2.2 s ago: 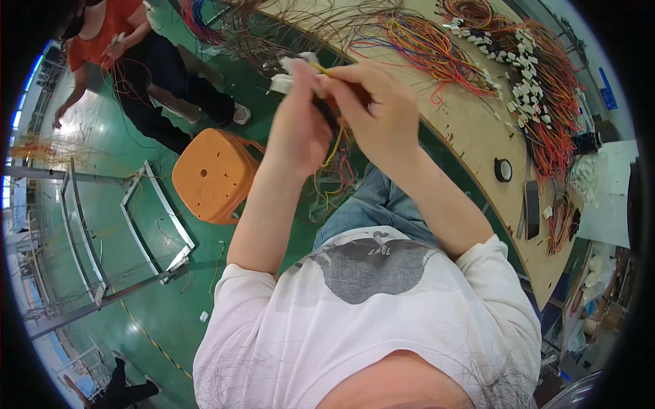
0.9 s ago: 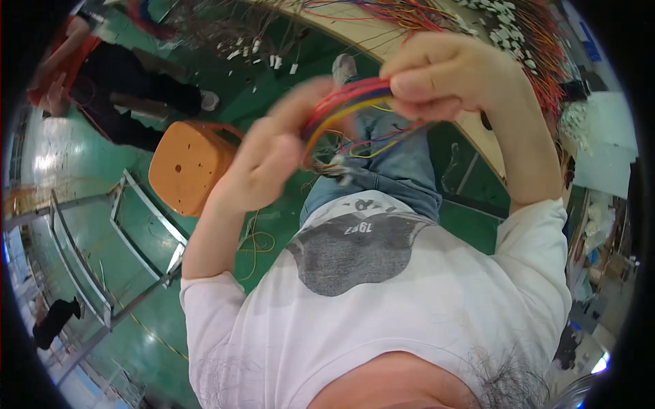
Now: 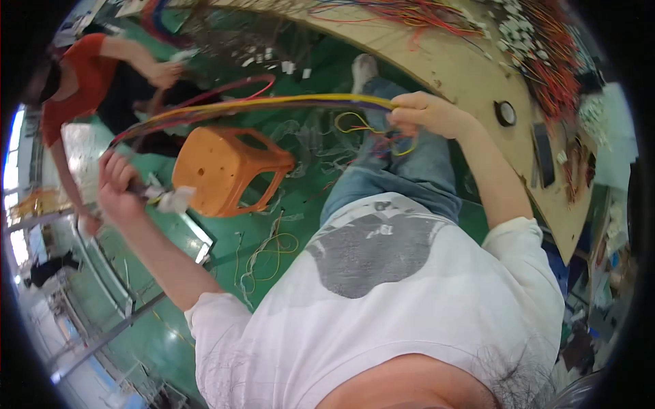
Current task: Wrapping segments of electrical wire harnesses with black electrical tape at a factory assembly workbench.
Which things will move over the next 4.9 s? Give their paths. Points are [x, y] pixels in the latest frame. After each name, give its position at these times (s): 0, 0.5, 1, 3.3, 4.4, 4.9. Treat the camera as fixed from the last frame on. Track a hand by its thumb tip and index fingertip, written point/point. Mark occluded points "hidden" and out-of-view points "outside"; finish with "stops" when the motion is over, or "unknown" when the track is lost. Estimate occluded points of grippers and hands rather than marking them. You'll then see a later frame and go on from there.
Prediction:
long multicolored wire harness: [256, 103] [272, 93] [214, 139] hidden [46, 94] [49, 89]
left hand: [104, 155]/[107, 165] [279, 119]/[292, 127] [175, 151]/[193, 170] unknown
right hand: [395, 114]/[400, 124] [300, 121]/[322, 125] [404, 108]/[408, 117] [372, 130]/[373, 128] [309, 57]/[292, 57] [321, 25]/[300, 18]

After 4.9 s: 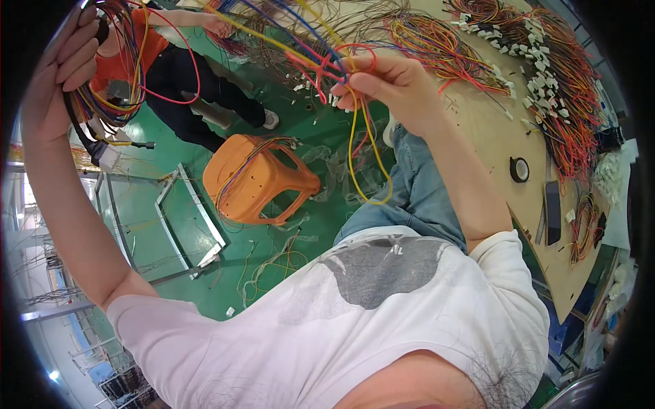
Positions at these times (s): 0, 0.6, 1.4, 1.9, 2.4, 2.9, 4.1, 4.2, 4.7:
long multicolored wire harness: [118, 72] [96, 73] [73, 107] [228, 33] [212, 94] [295, 170] [304, 172] [267, 161] [278, 145]
right hand: [356, 77]/[340, 66] [364, 93]/[366, 87] [370, 135]/[369, 114] [341, 100]/[327, 93] [413, 140]/[421, 155] [309, 131]/[334, 132] [413, 111]/[416, 123] [473, 116]/[472, 125] [316, 141]/[328, 137]

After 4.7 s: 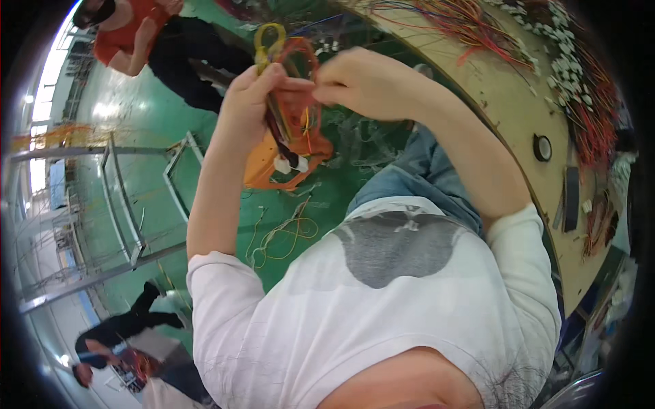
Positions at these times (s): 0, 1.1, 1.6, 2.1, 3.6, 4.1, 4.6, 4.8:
long multicolored wire harness: [292, 97] [387, 93] [391, 73] [395, 76] [350, 85] [367, 96] [395, 90] [400, 82]
left hand: [274, 64]/[281, 74] [376, 64]/[378, 74] [381, 78]/[377, 69] [396, 97]/[386, 81] [386, 98]/[376, 84] [375, 97]/[373, 109] [386, 91]/[409, 97] [396, 92]/[408, 106]
right hand: [335, 94]/[347, 91] [400, 104]/[400, 85] [401, 131]/[400, 122] [390, 117]/[395, 109] [394, 80]/[395, 73] [388, 82]/[393, 87] [431, 17]/[415, 32] [461, 17]/[454, 32]

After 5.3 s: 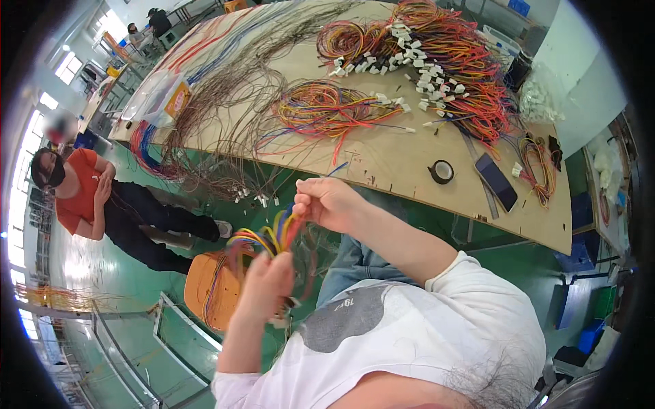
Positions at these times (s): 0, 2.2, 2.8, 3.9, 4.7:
long multicolored wire harness: [274, 240] [323, 113] stops
bundle of short multicolored wires: [215, 281] [217, 274] [215, 280] [301, 285] [451, 271]
left hand: [287, 249]/[286, 261] [221, 278]/[210, 269] [213, 279]/[202, 270] [287, 314]/[284, 317] [440, 275]/[435, 277]

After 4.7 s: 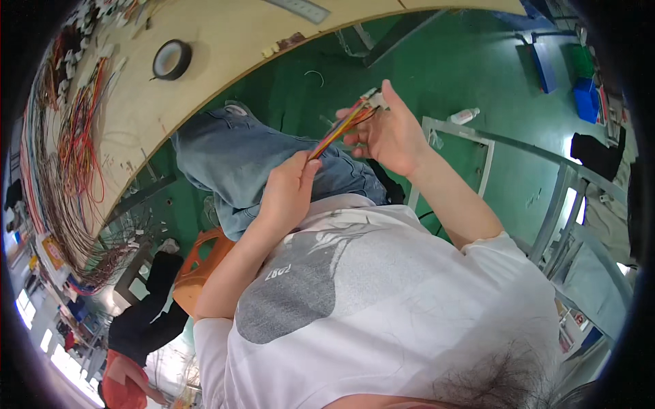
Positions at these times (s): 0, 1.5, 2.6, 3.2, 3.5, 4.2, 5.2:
bundle of short multicolored wires: [336, 133] [292, 184] stops
red and blue wire harness with white connector: hidden [242, 85] [166, 97] [188, 119] [210, 130] [208, 136] [204, 152]
black electrical tape roll: [172, 59] [172, 59] [194, 78] [238, 77] [244, 76] [236, 73] [222, 75]
left hand: [315, 160]/[316, 161] [246, 144]/[261, 131] [173, 112]/[159, 103] [174, 83]/[179, 87] [189, 74]/[192, 83] [191, 71]/[193, 82] [190, 64]/[184, 74]
right hand: [387, 84]/[344, 118] outside/[213, 0] [211, 95]/[210, 72] [217, 78]/[229, 81] [210, 68]/[228, 72] [202, 67]/[221, 73] [191, 60]/[209, 69]

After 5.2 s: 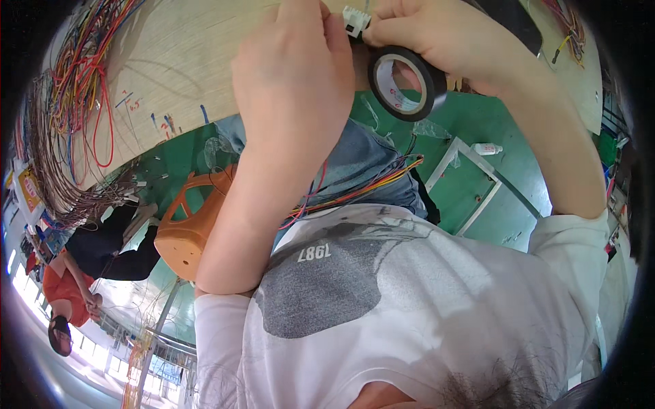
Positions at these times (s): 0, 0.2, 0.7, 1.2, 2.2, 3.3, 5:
red and blue wire harness with white connector: [325, 164] [341, 109] [350, 192] [339, 197] [295, 234] [230, 207] [216, 181]
black electrical tape roll: [405, 84] [422, 98] [402, 160] [373, 130] [204, 210] [262, 245] [273, 237]
left hand: [337, 19]/[314, 25] [335, 27]/[332, 35] [323, 116]/[347, 105] [296, 124]/[356, 136] [183, 259]/[245, 184] [249, 250]/[226, 220] [219, 214]/[247, 193]
right hand: [367, 27]/[383, 57] [383, 52]/[392, 64] [381, 108]/[363, 74] [313, 177]/[298, 137] [302, 235]/[284, 193] [248, 172]/[244, 140] [221, 179]/[222, 142]

